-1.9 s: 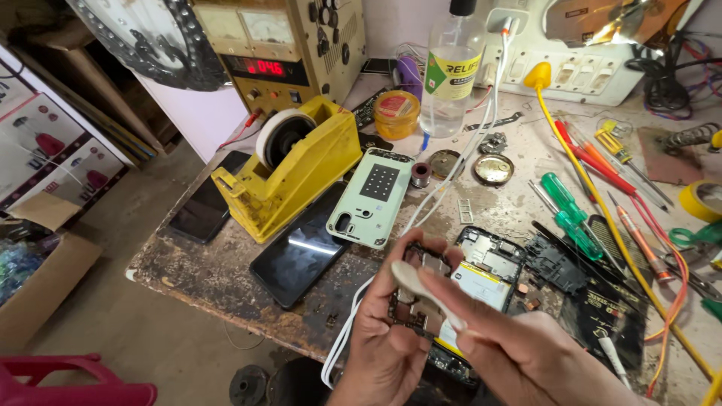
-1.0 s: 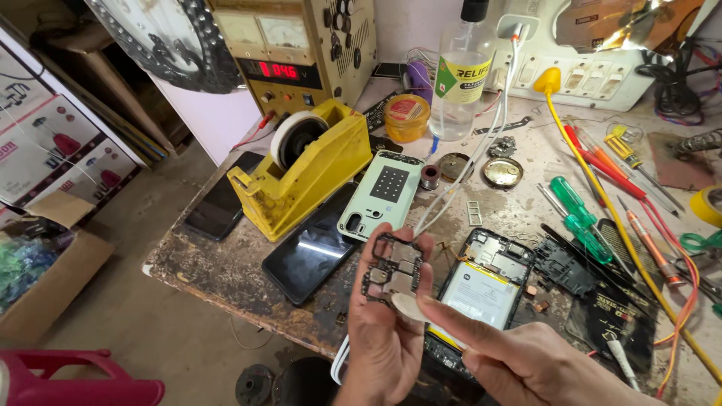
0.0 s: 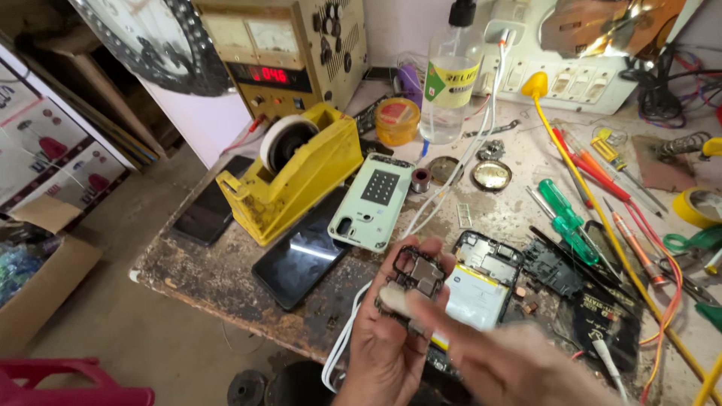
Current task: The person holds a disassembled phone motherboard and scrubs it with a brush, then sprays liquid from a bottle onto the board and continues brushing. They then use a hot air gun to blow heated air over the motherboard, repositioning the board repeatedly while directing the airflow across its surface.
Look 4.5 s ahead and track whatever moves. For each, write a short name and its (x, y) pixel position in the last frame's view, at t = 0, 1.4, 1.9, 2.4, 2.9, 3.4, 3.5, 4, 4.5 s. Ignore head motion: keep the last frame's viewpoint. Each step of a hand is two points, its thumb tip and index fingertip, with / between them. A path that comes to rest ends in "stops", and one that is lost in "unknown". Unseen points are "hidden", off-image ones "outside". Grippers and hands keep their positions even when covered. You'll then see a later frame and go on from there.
phone motherboard: (413, 284) (410, 300) (412, 299) (425, 293) (407, 278) (397, 275) (401, 277) (428, 284) (400, 279)
orange and white toothbrush: (435, 327) (452, 307) (459, 305) (467, 288) (481, 296) (480, 295) (477, 296) (479, 280) (476, 305)
left hand: (378, 328)/(411, 240) (385, 329)/(410, 240) (388, 327)/(414, 239) (398, 319)/(426, 241) (379, 301)/(409, 238) (352, 289)/(398, 234) (360, 294)/(406, 239) (382, 283)/(423, 240) (361, 298)/(396, 227)
right hand: (471, 336)/(455, 314) (468, 340)/(441, 278) (472, 330)/(443, 264) (483, 319)/(456, 251) (490, 319)/(465, 251) (493, 323)/(471, 261) (486, 325)/(465, 260) (490, 321)/(467, 252) (472, 346)/(443, 275)

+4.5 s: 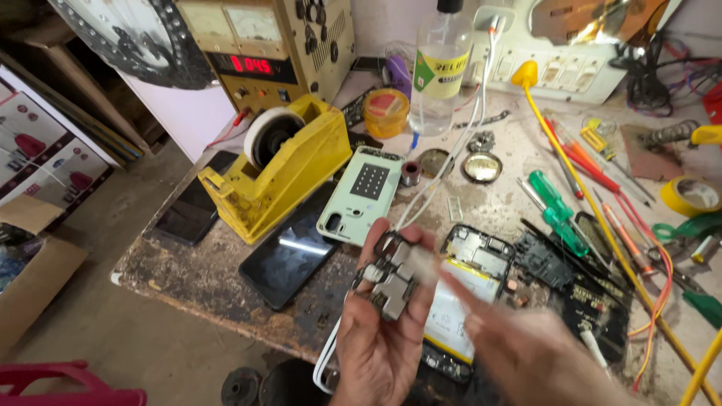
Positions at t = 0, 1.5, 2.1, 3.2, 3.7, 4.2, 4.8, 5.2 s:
phone motherboard: (387, 276) (392, 265) (385, 278) (401, 266) (412, 267) (408, 266) (409, 268) (415, 269)
orange and white toothbrush: (463, 302) (559, 205) (485, 187) stops
red hot air gun with black nozzle: hidden outside outside hidden hidden (666, 276) hidden (692, 263)
left hand: (347, 298)/(383, 223) (359, 291)/(370, 221) (346, 290)/(375, 239) (346, 259)/(402, 225) (359, 254)/(413, 224) (380, 255)/(414, 224) stops
right hand: (461, 340)/(431, 271) (559, 229)/(542, 163) outside unknown

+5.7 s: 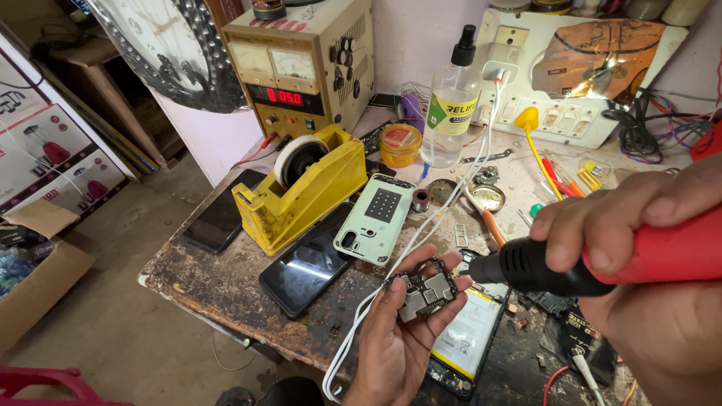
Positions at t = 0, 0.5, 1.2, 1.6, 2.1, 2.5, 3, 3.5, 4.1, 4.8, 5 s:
phone motherboard: (425, 290) (425, 293) (421, 294) (422, 290) (424, 292) (423, 293) (419, 296) (419, 293) (415, 289) (417, 272) (426, 271)
red hot air gun with black nozzle: (632, 253) (624, 278) (621, 285) (622, 263) (619, 253) (596, 255) (589, 270) (584, 292) (611, 274) outside outside
left hand: (393, 276)/(428, 250) (395, 275)/(430, 255) (375, 274)/(430, 250) (371, 274)/(427, 249) (405, 286)/(428, 253) (410, 286)/(430, 254) (378, 276)/(431, 251) (374, 275)/(432, 252) (404, 282)/(420, 246) (405, 251)/(421, 225) (401, 243)/(436, 226)
right hand: outside/(655, 238) outside/(620, 253) outside/(649, 277) outside/(637, 246) outside/(631, 239) outside/(597, 237) outside/(584, 250) outside/(571, 258) outside/(598, 231) outside/(665, 231) outside/(676, 234)

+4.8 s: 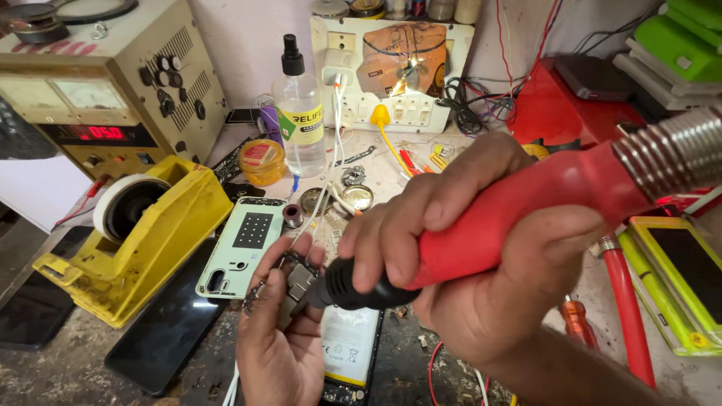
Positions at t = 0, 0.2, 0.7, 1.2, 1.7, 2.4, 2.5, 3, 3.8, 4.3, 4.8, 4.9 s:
phone motherboard: (288, 291) (295, 288) (301, 280) (317, 263) (328, 264) (332, 277) (328, 277) (331, 274) (321, 259) (301, 274) (304, 309) (321, 304)
red hot air gun with black nozzle: (463, 242) (463, 240) (473, 216) (479, 207) (451, 195) (449, 196) (446, 194) (443, 199) (426, 216) (462, 200) (437, 219) (430, 222)
left hand: (267, 274)/(284, 241) (261, 268)/(297, 239) (260, 262)/(300, 246) (295, 263)/(298, 232) (313, 269)/(314, 237) (311, 262)/(320, 245) (288, 265)/(317, 246) (303, 267)/(319, 239) (281, 254)/(315, 230) (310, 272)/(284, 246) (316, 305)/(296, 271) (320, 302)/(307, 274)
right hand: (580, 234)/(435, 212) (609, 222)/(441, 214) (641, 189)/(461, 203) (590, 181)/(486, 188) (555, 164)/(463, 177) (547, 158)/(459, 173) (544, 156)/(452, 177) (552, 147)/(445, 186) (495, 161)/(417, 196) (491, 183)/(426, 190) (494, 168)/(414, 213) (497, 170)/(415, 213)

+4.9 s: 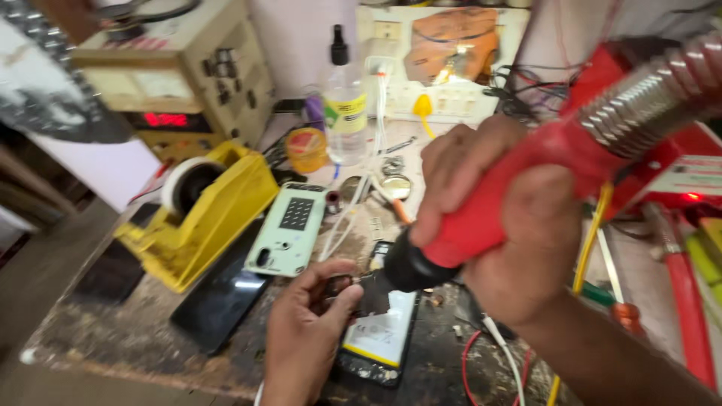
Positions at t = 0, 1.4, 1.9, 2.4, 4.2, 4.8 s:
red hot air gun with black nozzle: (474, 220) (339, 266) (302, 300) (284, 311) (299, 309) (321, 279)
left hand: (358, 291)/(346, 264) (366, 276)/(330, 212) (348, 282)/(327, 269) (336, 290)/(303, 267) (354, 289)/(333, 298) (359, 273)/(324, 231)
right hand: (548, 171)/(458, 210) (300, 321)/(310, 265) outside outside outside unknown

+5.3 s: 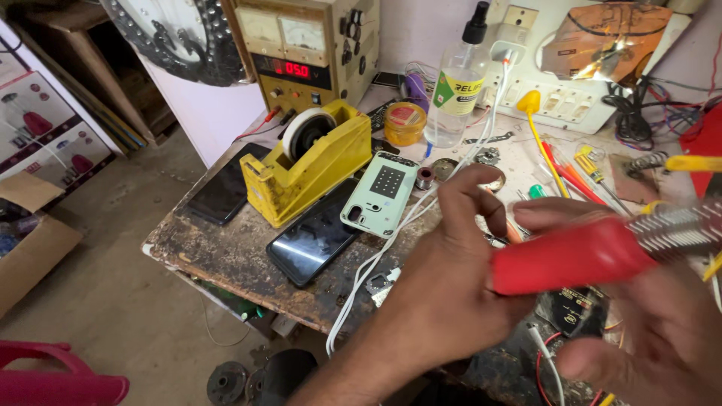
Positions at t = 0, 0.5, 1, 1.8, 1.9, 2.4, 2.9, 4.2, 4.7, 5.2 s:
phone motherboard: (382, 286) (400, 286) (414, 281) (438, 282) (437, 282) (434, 281) (440, 284) (449, 287) stops
red hot air gun with black nozzle: (541, 262) (501, 224) (589, 259) (611, 291) (609, 293) (626, 285) (641, 269) (627, 276) (626, 295) (640, 268)
left hand: (527, 287)/(481, 174) (398, 309)/(386, 260) (416, 277)/(413, 247) (352, 251)/(446, 235) (349, 252)/(446, 232) (338, 258)/(442, 213) (345, 258)/(452, 215) (375, 252)/(452, 246) (373, 253)/(450, 243) (375, 255)/(446, 238)
right hand: (555, 316)/(551, 234) (528, 204)/(500, 212) (687, 245)/(614, 242) (693, 275)/(647, 257) (701, 287)/(644, 266) (549, 277)/(615, 252) (602, 238)/(642, 250) (699, 235)/(660, 243) (695, 253)/(660, 268) (666, 229)/(657, 239)

